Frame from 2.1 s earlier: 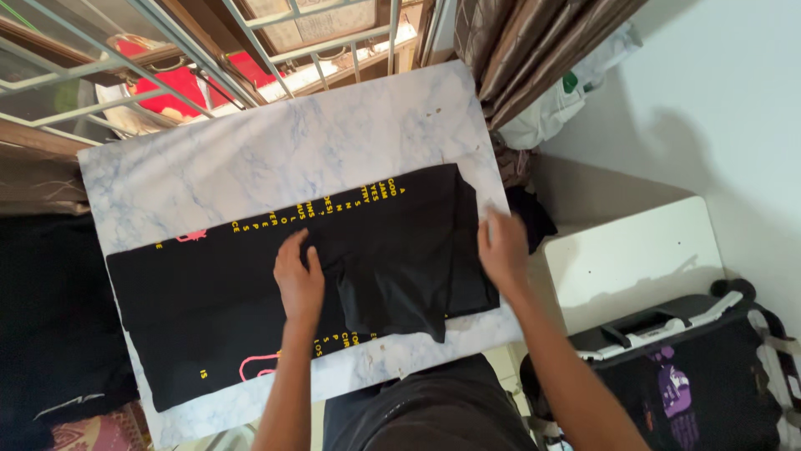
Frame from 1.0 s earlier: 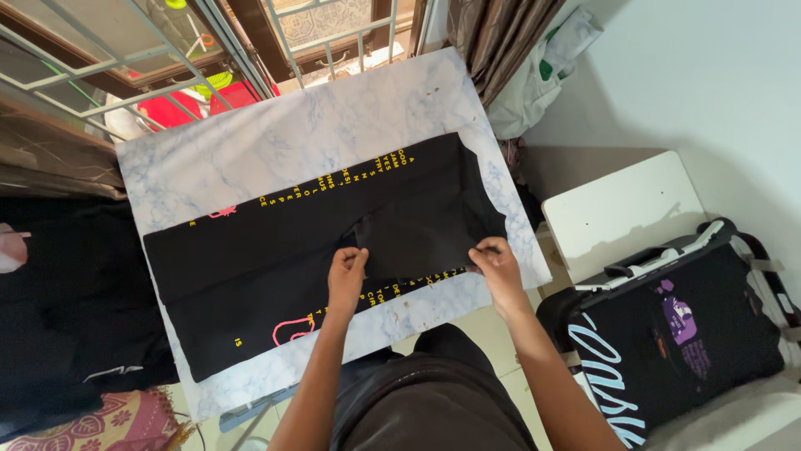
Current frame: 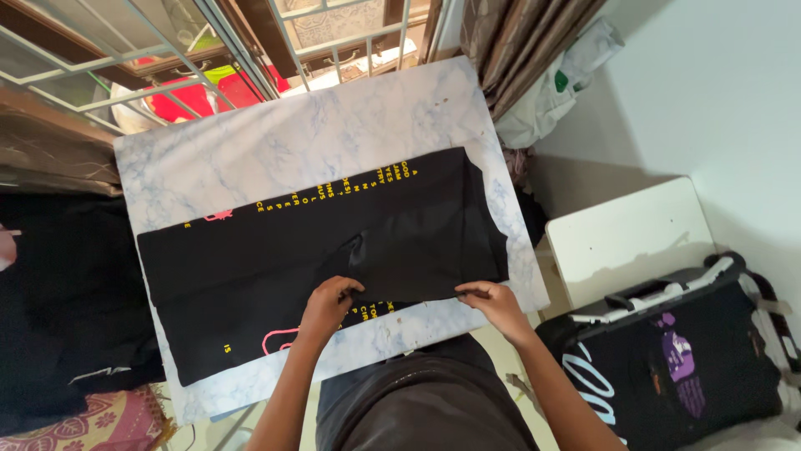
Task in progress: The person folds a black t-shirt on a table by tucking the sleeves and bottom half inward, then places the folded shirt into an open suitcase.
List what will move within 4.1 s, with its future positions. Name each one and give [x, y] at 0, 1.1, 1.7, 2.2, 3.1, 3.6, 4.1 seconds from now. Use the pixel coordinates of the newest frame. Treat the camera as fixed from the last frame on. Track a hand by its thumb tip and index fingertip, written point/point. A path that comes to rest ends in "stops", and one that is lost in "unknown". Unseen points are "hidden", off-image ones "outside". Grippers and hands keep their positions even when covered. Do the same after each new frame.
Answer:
black t-shirt with yellow and pink print: [325, 261] [328, 251] [323, 248] [324, 252] [331, 244] [322, 242] [321, 245]
left hand: [349, 301]/[359, 287] [349, 189]/[341, 188] [342, 225]/[341, 230] [352, 231]/[348, 231] [386, 210]/[373, 182] [394, 201]/[375, 172] [403, 201]/[376, 169]
right hand: [464, 300]/[459, 291] [441, 158]/[446, 151] [457, 206]/[459, 210] [457, 211]/[459, 212] [399, 223]/[397, 197] [448, 192]/[454, 166] [443, 180]/[449, 149]

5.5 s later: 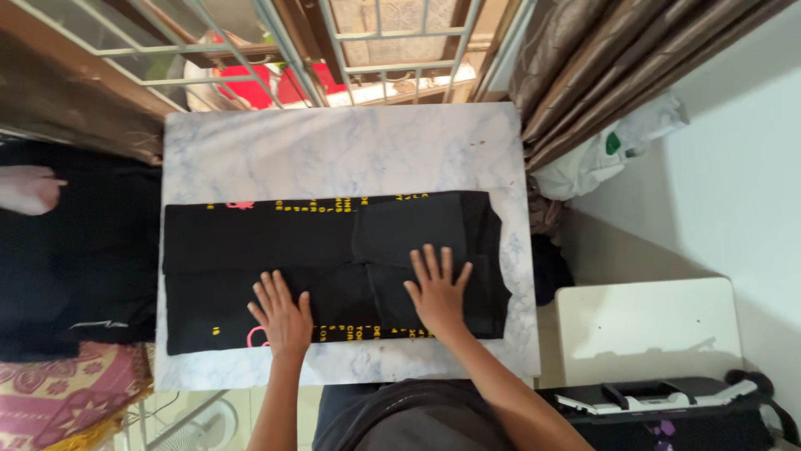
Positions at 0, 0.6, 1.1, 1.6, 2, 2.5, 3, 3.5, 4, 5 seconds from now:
black t-shirt with yellow and pink print: [335, 269] [345, 270] [342, 271] [323, 276] [323, 276] [323, 273] [331, 272] [333, 271] [334, 273] [349, 279]
left hand: [306, 293]/[275, 273] [243, 302]/[216, 279] [235, 316]/[212, 289] [181, 288]/[183, 272] [174, 281]/[177, 274] [188, 280]/[176, 270] [199, 276]/[195, 275] [206, 271]/[201, 270] [207, 272]/[205, 272] [246, 278]/[236, 272]
right hand: [405, 285]/[412, 253] [380, 287]/[404, 250] [391, 289]/[410, 254] [284, 283]/[280, 272] [275, 275]/[273, 272] [237, 276]/[241, 272] [211, 281]/[219, 269] [204, 287]/[212, 270] [206, 281]/[212, 270] [260, 284]/[258, 269]

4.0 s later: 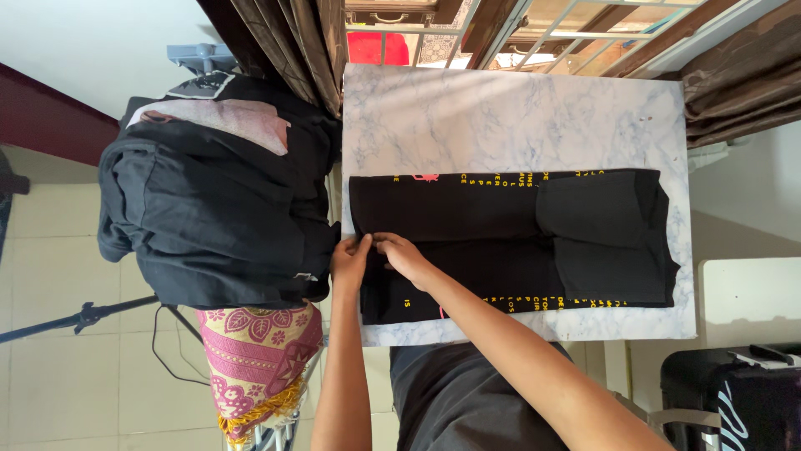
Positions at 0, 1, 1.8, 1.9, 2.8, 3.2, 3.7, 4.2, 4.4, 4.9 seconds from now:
black t-shirt with yellow and pink print: [513, 243] [563, 247] [578, 245] [576, 246] [572, 243] [584, 242] [575, 246] [574, 240] [577, 240] [581, 246]
left hand: [369, 238]/[355, 239] [461, 242]/[448, 235] [548, 242]/[535, 228] [549, 240]/[536, 226] [560, 243]/[546, 228] [511, 255]/[501, 236] [501, 260]/[480, 234] [499, 255]/[479, 230] [495, 258]/[475, 233] [470, 335]/[464, 313]
right hand: [381, 246]/[374, 236] [468, 249]/[450, 235] [552, 269]/[532, 250] [548, 271]/[527, 254] [540, 302]/[541, 287] [558, 264]/[559, 266] [543, 196]/[549, 207] [534, 184]/[538, 182] [543, 179]/[548, 174] [555, 301]/[556, 291]

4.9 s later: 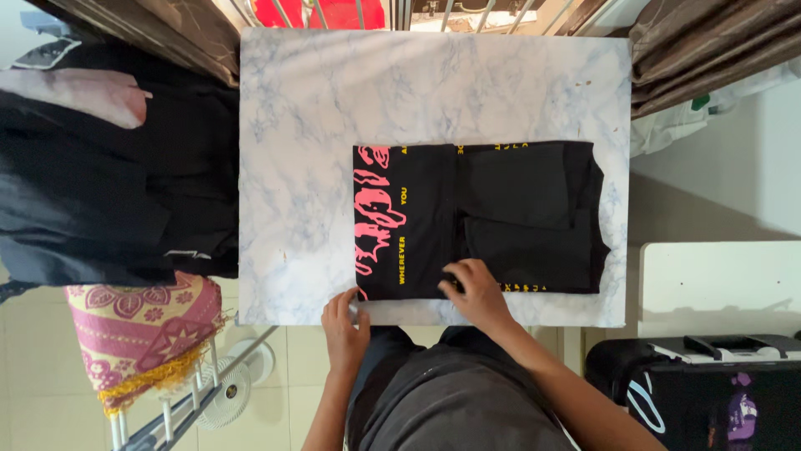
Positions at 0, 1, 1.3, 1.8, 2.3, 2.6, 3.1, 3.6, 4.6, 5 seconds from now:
left hand: [361, 310]/[354, 287] [368, 285]/[367, 271] [387, 270]/[377, 242] [387, 265]/[373, 238] [356, 216]/[363, 193] [350, 183]/[359, 155] [364, 194]/[360, 150] [365, 203]/[359, 146] [363, 203]/[360, 145] [380, 221]/[373, 190]
right hand: [448, 276]/[452, 266] [439, 316]/[427, 291] [408, 301]/[401, 271] [418, 293]/[416, 264] [394, 254]/[388, 210] [404, 245]/[391, 201] [383, 226]/[391, 205] [376, 186]/[381, 152] [424, 174]/[444, 139] [380, 219]/[387, 189]

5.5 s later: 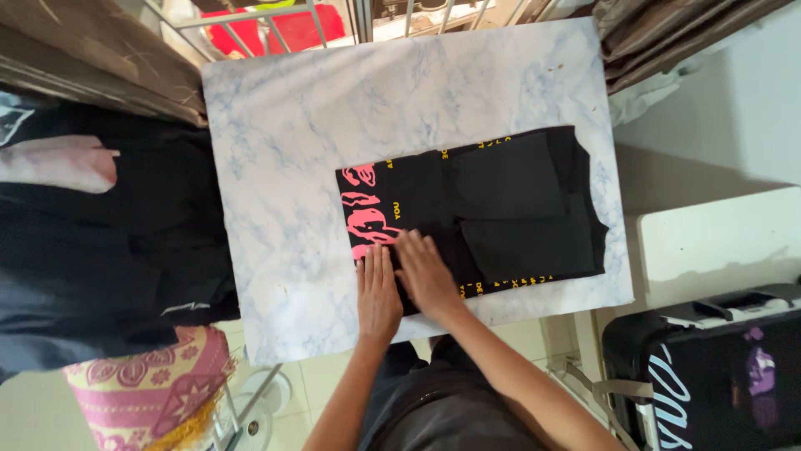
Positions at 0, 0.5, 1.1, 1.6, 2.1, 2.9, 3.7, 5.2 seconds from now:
black t-shirt with yellow and pink print: [471, 219] [477, 219] [477, 222] [478, 221] [480, 217] [475, 213] [474, 222] [421, 255]
left hand: [392, 277]/[379, 248] [409, 290]/[378, 262] [405, 286]/[379, 260] [383, 249]/[364, 223] [384, 242]/[355, 221] [383, 243]/[352, 221] [380, 246]/[349, 223] [291, 277]/[282, 277]
right hand: [398, 271]/[404, 237] [424, 291]/[418, 257] [426, 292]/[417, 258] [391, 256]/[387, 226] [361, 216]/[350, 186] [373, 191]/[370, 151] [432, 263]/[440, 219] [408, 271]/[401, 253]

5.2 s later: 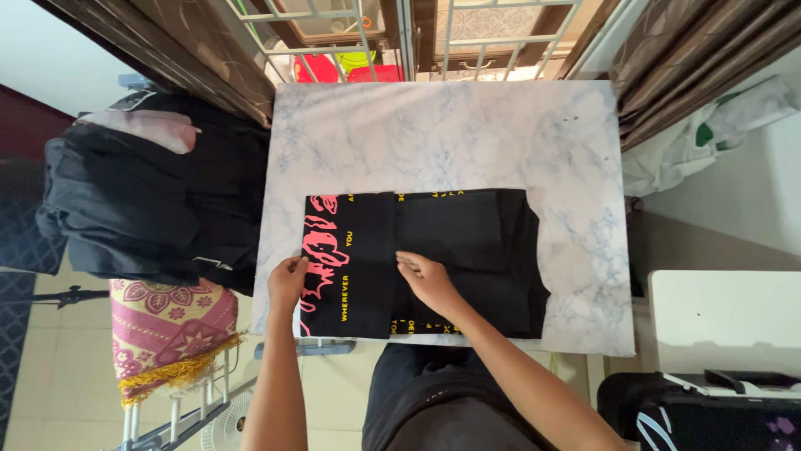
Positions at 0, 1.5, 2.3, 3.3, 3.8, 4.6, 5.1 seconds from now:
black t-shirt with yellow and pink print: [421, 263] [477, 261] stops
left hand: [305, 259]/[299, 259] [496, 252]/[481, 249] [490, 205]/[490, 189] [519, 182]/[519, 177] [523, 191]/[521, 185] [525, 192]/[522, 183] [528, 203]/[515, 186]
right hand: [400, 267]/[398, 252] [505, 254]/[484, 239] [505, 315]/[512, 316] [525, 330]/[529, 327] [529, 332]/[537, 331] [537, 330]/[547, 329] [519, 328]/[527, 328]

